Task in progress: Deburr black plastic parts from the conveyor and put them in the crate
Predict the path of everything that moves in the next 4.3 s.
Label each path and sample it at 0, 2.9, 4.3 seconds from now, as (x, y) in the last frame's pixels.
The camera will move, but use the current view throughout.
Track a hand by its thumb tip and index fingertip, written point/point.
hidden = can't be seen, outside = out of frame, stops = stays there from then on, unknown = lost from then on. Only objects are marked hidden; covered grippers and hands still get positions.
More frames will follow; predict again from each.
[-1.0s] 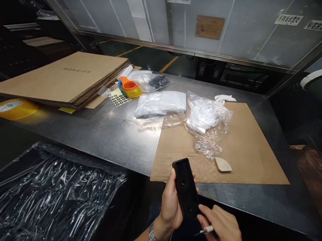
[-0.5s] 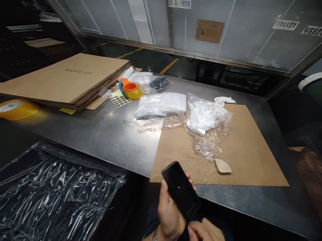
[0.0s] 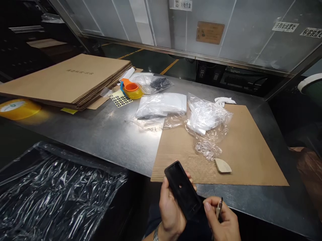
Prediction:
black rectangular plastic part: (183, 190) (201, 201) (202, 205)
cream-handled utility knife: (218, 213) (212, 202) (211, 193)
left hand: (170, 175)/(183, 171) (203, 198)/(194, 173) (203, 202)/(195, 176)
right hand: (205, 202)/(203, 211) (213, 202)/(207, 190) (212, 195)/(206, 186)

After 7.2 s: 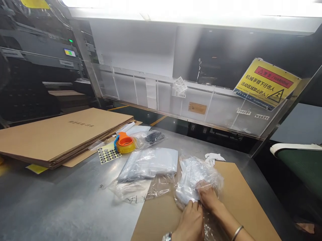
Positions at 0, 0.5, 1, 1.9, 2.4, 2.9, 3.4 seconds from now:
small clear plastic bag: hidden (202, 192) (206, 197) (211, 209) (208, 219) (167, 227) outside
left hand: (200, 225)/(203, 214) (197, 211)/(202, 187) (206, 192)/(207, 198) (208, 199)/(207, 206) (203, 217)/(207, 204) (154, 237)/(162, 228) outside
right hand: (194, 191)/(196, 189) (198, 185)/(200, 185) (206, 194)/(208, 199) (212, 197)/(212, 202) (211, 214)/(207, 219) outside outside

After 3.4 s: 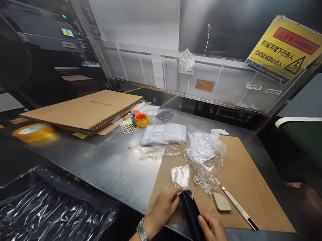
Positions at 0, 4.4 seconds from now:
left hand: (179, 194)/(184, 192) (198, 226)/(200, 204)
right hand: (198, 216)/(198, 229) (218, 205)/(218, 193)

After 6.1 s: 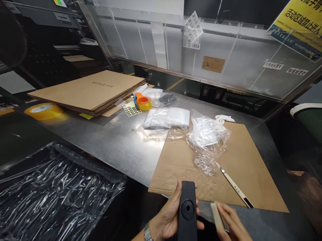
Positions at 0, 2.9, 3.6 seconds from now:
black rectangular plastic part: (188, 212) (180, 203) (198, 209)
beige fan-shaped sanding pad: (218, 218) (212, 205) (219, 182)
left hand: (181, 179)/(197, 188) (182, 184)/(182, 177) (201, 209)/(201, 191)
right hand: (216, 225)/(213, 204) (208, 211)/(205, 198) (207, 203)/(204, 191)

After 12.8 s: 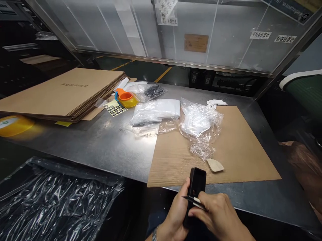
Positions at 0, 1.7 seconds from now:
black rectangular plastic part: (194, 194) (193, 202)
cream-handled utility knife: (199, 203) (236, 160)
left hand: (190, 179)/(198, 192) (188, 182)/(206, 204)
right hand: (192, 209)/(201, 211) (228, 157)/(229, 159)

